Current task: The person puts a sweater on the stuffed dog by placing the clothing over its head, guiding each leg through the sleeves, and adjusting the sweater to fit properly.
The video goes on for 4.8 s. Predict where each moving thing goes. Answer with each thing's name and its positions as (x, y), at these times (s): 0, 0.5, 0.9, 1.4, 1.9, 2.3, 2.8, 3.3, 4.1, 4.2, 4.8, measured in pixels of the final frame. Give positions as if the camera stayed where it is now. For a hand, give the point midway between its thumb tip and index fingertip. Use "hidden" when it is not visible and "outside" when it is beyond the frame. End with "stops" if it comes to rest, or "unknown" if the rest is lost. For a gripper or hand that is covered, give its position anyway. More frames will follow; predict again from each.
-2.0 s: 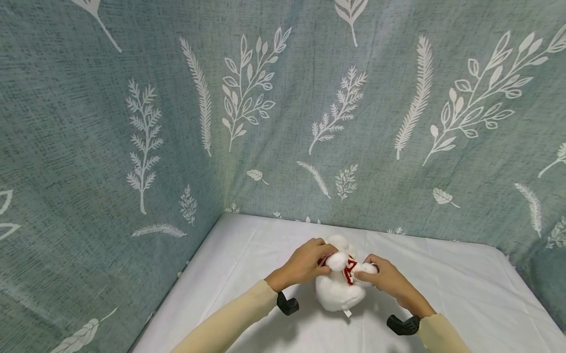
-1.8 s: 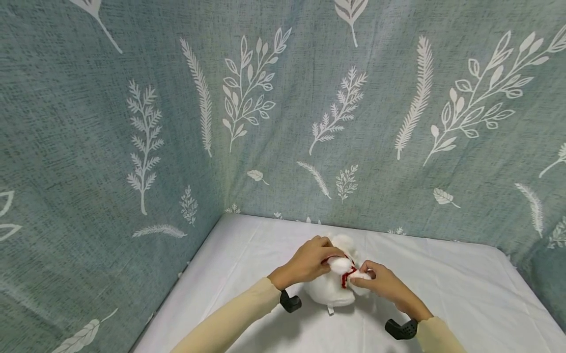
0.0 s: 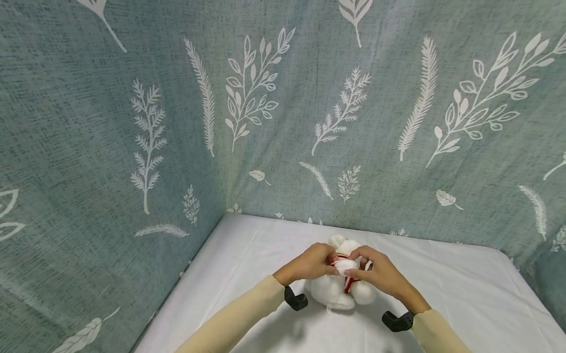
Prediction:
left hand: (329, 266) (334, 253) (338, 259) (338, 261) (329, 249) (331, 253) (331, 245) (329, 251) (328, 253) (329, 253) (326, 258)

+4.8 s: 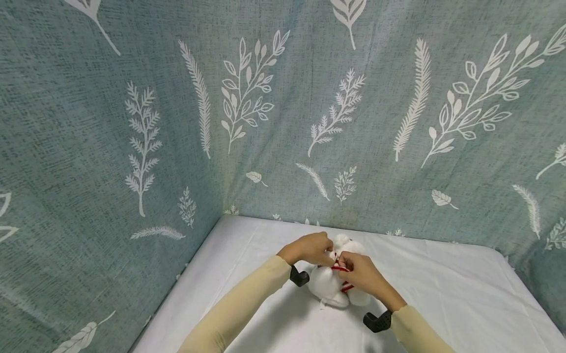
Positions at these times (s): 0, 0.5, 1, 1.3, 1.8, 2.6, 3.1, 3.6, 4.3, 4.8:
left hand: (323, 258) (323, 257) (320, 260) (323, 257) (317, 259) (317, 260) (317, 250) (324, 254) (315, 251) (308, 251)

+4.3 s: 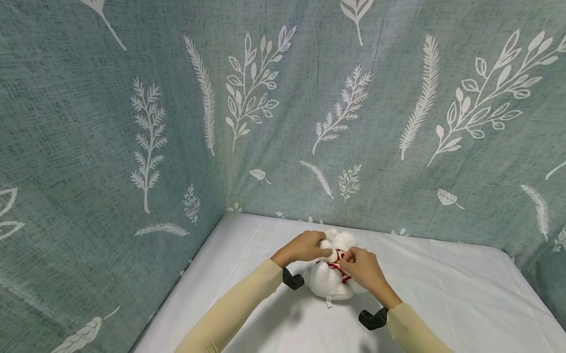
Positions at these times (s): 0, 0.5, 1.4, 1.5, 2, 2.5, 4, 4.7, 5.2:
white stuffed dog: (333, 269) (333, 267) (334, 264) (335, 259) (342, 250) (344, 262) (332, 262) stops
red and white striped sweater: (338, 264) (337, 260) (338, 255) (338, 253) (339, 264) (342, 279) (334, 272) stops
left hand: (319, 249) (312, 249) (316, 251) (316, 250) (316, 255) (318, 271) (310, 255) (331, 238) (329, 243)
right hand: (337, 262) (342, 262) (338, 261) (339, 257) (344, 263) (343, 273) (328, 280) (338, 275) (341, 256)

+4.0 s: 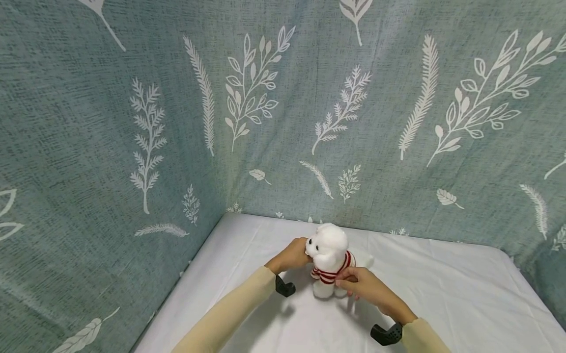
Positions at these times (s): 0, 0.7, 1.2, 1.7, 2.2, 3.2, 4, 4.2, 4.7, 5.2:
left hand: (310, 255) (331, 238) (328, 243) (328, 246) (321, 244) stops
right hand: (328, 280) (338, 275) (341, 256) (337, 255) (346, 261) (343, 259) (337, 258) (332, 257) (330, 253) (347, 260)

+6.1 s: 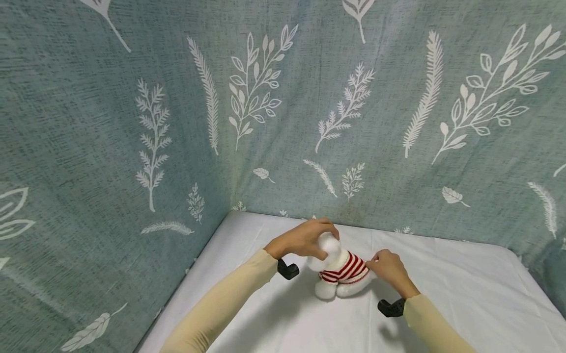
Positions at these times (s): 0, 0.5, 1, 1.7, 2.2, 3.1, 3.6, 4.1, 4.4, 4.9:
right hand: (362, 266) (360, 272) (362, 274) (343, 258) (341, 258) (355, 275) (367, 284) (364, 268) (366, 270) (355, 258)

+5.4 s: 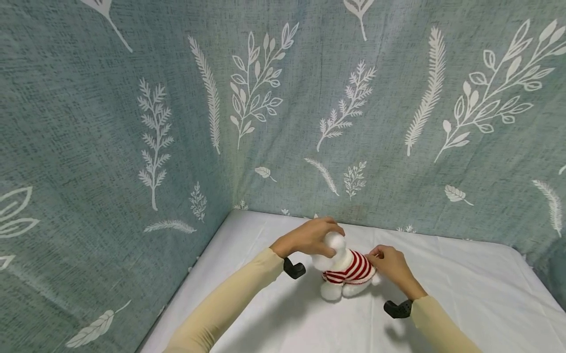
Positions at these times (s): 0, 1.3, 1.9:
left hand: (331, 244) (314, 251) (326, 249)
right hand: (358, 258) (340, 266) (343, 254)

